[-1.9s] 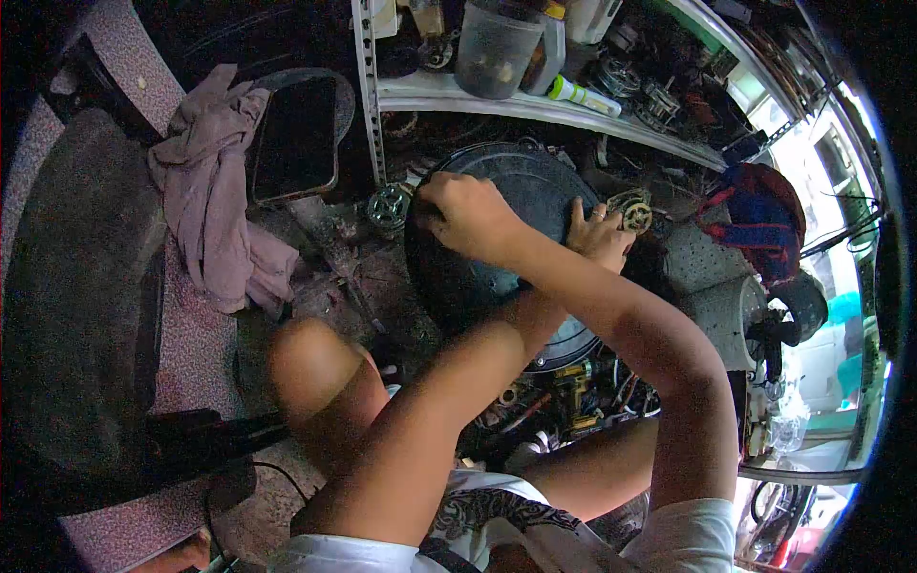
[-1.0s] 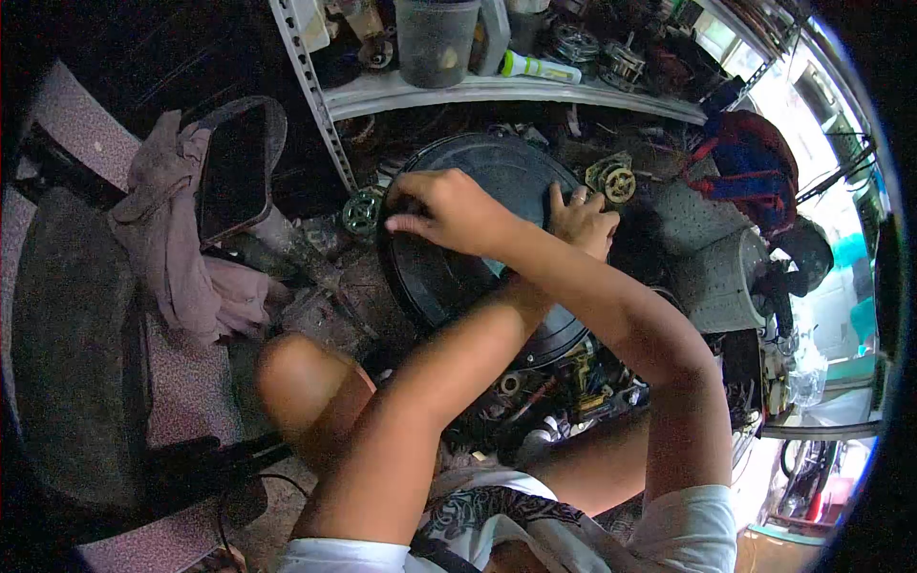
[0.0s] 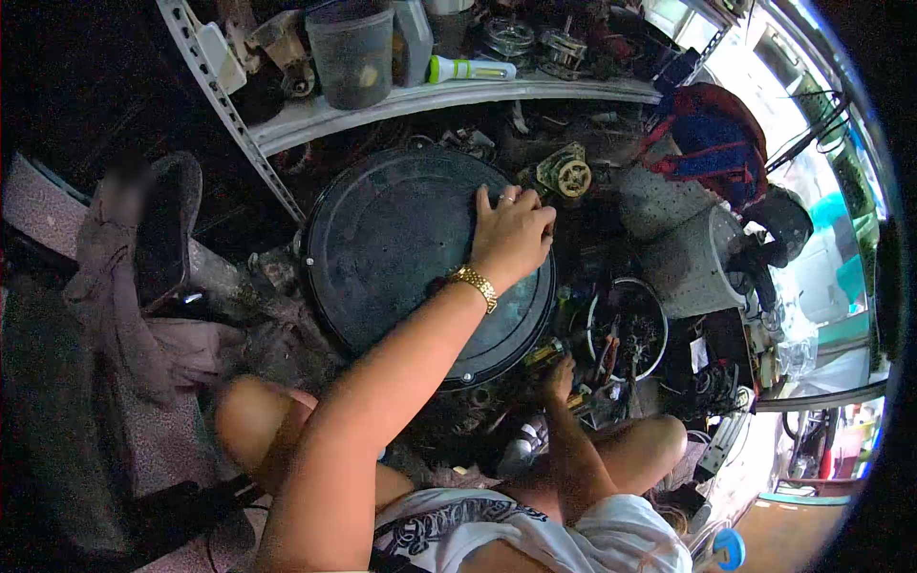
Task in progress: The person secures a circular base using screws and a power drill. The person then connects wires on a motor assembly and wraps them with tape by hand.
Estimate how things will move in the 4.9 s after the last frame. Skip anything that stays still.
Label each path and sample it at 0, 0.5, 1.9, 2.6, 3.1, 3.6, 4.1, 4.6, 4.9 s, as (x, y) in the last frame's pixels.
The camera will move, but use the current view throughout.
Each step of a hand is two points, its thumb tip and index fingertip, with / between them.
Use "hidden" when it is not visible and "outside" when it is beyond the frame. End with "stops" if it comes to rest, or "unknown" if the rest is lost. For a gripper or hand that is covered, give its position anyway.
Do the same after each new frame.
round black fan base: (427, 265) (427, 267) (415, 271) (414, 272) (409, 268) (412, 273) (423, 295) (414, 300) (414, 303)
yellow and black cordless drill: (547, 358) (669, 308) (637, 225) (625, 213) (615, 250) (588, 254) (442, 261) (355, 285) (360, 287)
left hand: (546, 237)/(542, 228) (547, 240)/(545, 226) (536, 242)/(530, 215) (536, 246)/(526, 215) (502, 184)/(489, 167) (322, 293)/(267, 271) (338, 292)/(324, 273) stops
right hand: (546, 369)/(570, 351) (666, 300)/(668, 280) (633, 241)/(630, 206) (626, 245)/(613, 202) (638, 258)/(617, 220) (602, 247)/(575, 220) (520, 265)/(510, 243) (466, 302)/(459, 252) (473, 305)/(460, 257)

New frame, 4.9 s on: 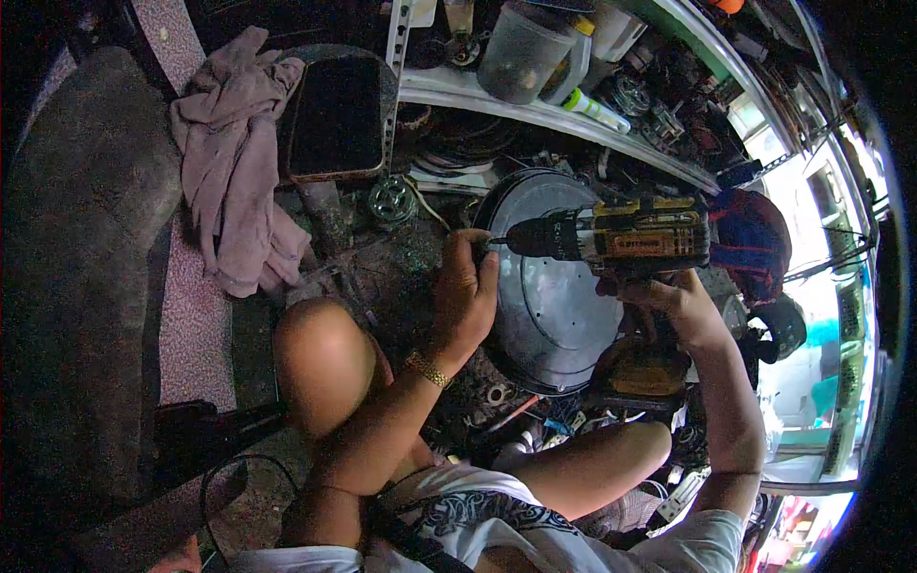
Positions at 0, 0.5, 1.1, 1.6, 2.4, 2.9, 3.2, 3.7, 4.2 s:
round black fan base: (552, 284) (559, 286) (500, 233) (539, 261) (615, 305) (646, 383) (525, 356) (474, 316) (474, 316)
yellow and black cordless drill: (639, 252) (627, 221) (724, 296) (662, 371) hidden hidden hidden hidden (654, 391)
silver fan motor with wires: hidden hidden hidden hidden (472, 292) (567, 237) (631, 207) (558, 266) (574, 270)
left hand: (493, 254)/(483, 234) (499, 258)/(485, 233) (456, 208)/(430, 195) (540, 269)/(531, 256) (617, 397)/(599, 358) (573, 399)/(572, 368) (532, 395)/(534, 376) (507, 452)/(503, 430) (511, 483)/(517, 469)
right hand: (633, 295)/(617, 261) (619, 270)/(601, 242) (700, 313)/(704, 291) (649, 383)/(667, 369) (481, 272)/(485, 257) (568, 297)/(574, 265) (590, 282)/(629, 251) (512, 304)/(550, 283) (620, 485)/(630, 476)

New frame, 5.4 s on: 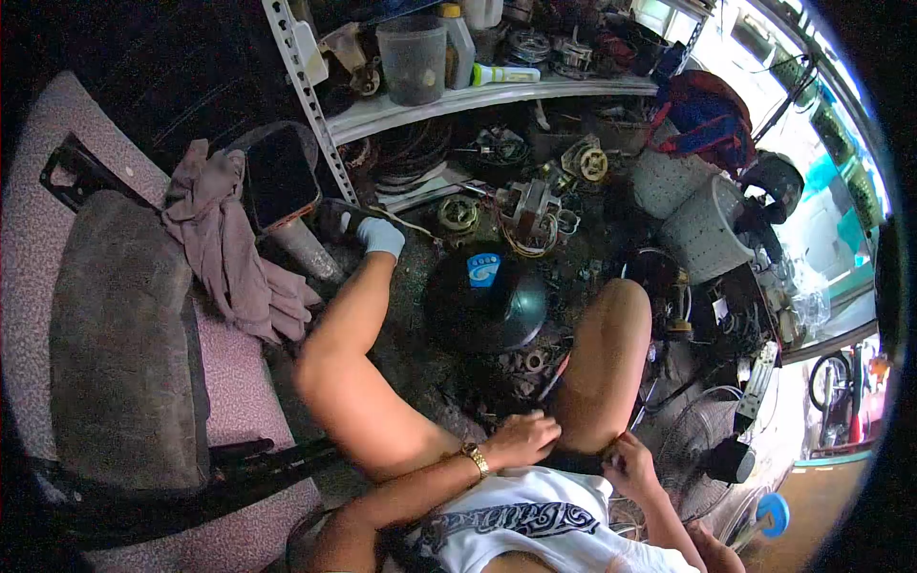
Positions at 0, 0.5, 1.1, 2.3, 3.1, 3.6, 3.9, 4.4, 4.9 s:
silver fan motor with wires: (533, 215) (533, 215) (533, 215) (513, 221) (516, 249) (526, 262) (533, 257) (523, 247) (489, 221)
left hand: (548, 443)/(547, 434) (568, 410)/(562, 404) (525, 430)/(523, 419) (505, 269)/(486, 244) (504, 264)/(502, 247) (511, 273)/(537, 260) (514, 273)/(529, 261) (505, 260)/(513, 242) (471, 244)/(473, 230)
right hand: (607, 461)/(610, 454) (605, 446)/(616, 437) (627, 325)/(631, 318) (582, 232)/(582, 226) (596, 228)/(592, 223) (567, 174)/(550, 164) (572, 213)/(559, 214) (505, 184)/(508, 173) (517, 211)/(525, 192)

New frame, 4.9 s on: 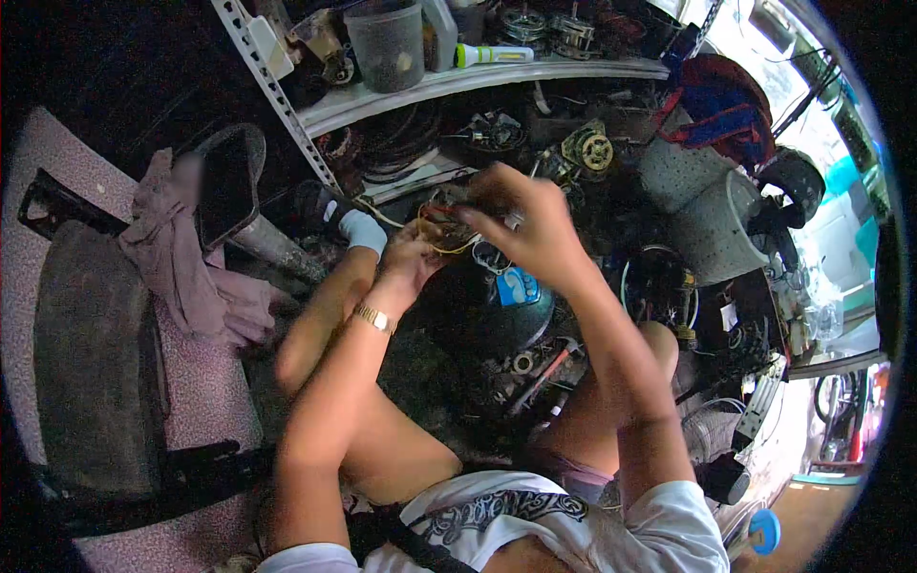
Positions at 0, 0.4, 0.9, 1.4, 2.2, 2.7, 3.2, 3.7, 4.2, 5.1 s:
silver fan motor with wires: (458, 222) (515, 224) stops
left hand: (438, 247)/(441, 231) (471, 324)/(472, 299) (512, 364)/(513, 345) (501, 367)/(499, 358) (503, 362)/(504, 357) (502, 365)/(501, 363) (492, 365)/(488, 349) (479, 367)/(477, 359) (486, 369)/(483, 363) (468, 367)/(480, 368)
right hand: (471, 218)/(483, 196) (563, 384)/(573, 379) (530, 409)/(544, 399) (522, 364)/(525, 347) (515, 355)/(521, 351) (512, 367)/(522, 356) (507, 356)/(511, 348) (487, 349)/(486, 346) (494, 349)/(498, 349) (550, 316)/(556, 318)

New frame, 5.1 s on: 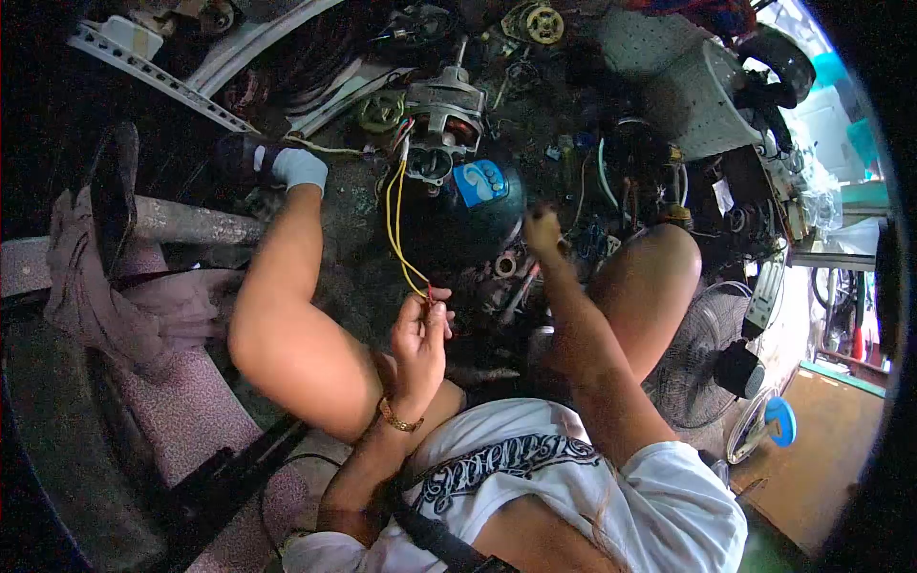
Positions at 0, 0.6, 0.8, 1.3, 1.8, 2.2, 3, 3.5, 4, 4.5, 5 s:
roll of white tape: (504, 265) (505, 260) (496, 218) (513, 302) (554, 293) (556, 282) (542, 277) (528, 279) (518, 275) (504, 279) (504, 272)
left hand: (431, 301)/(447, 297) (433, 300)/(450, 302) (441, 293)/(456, 301) (487, 304)/(481, 276) (520, 298)/(515, 280) (521, 297)/(520, 279) (512, 286)/(505, 278) (504, 283)/(493, 279) (501, 285)/(485, 281) stops
right hand: (524, 210)/(532, 210) (499, 260)/(514, 251) (497, 241)/(514, 225) (517, 305)/(543, 271) (547, 277)/(537, 248) (558, 252)/(531, 249) (526, 288)/(540, 274) (518, 285)/(525, 270) (513, 282)/(518, 268) stops

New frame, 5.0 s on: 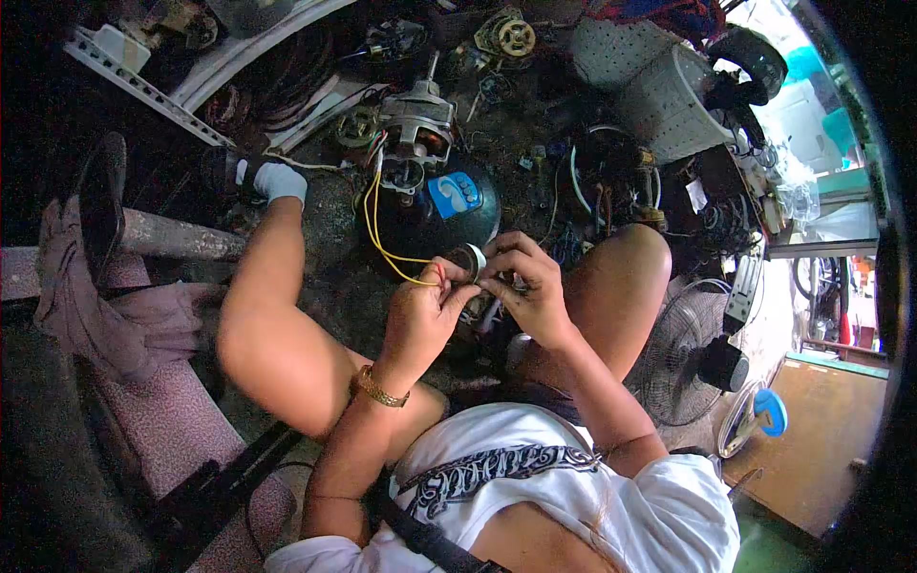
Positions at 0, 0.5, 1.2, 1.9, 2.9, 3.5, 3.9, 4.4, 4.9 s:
small strip of white tape: hidden hidden hidden hidden (447, 281) (435, 294) (402, 304) (402, 300) (413, 298)
left hand: (473, 286)/(458, 284) (475, 285)/(458, 284) (469, 285)/(454, 282) (461, 274)/(458, 281) (451, 286)/(453, 287) (399, 304)/(407, 295) (397, 308)/(398, 307) (392, 301)/(397, 309) (402, 296)/(406, 299)
right hand: (484, 282)/(490, 269) (482, 278)/(488, 269) (488, 279)/(488, 258) (461, 300)/(487, 267) (462, 292)/(456, 265) (441, 290)/(441, 285) (413, 302)/(410, 289) (415, 301)/(410, 289) (428, 301)/(420, 286)

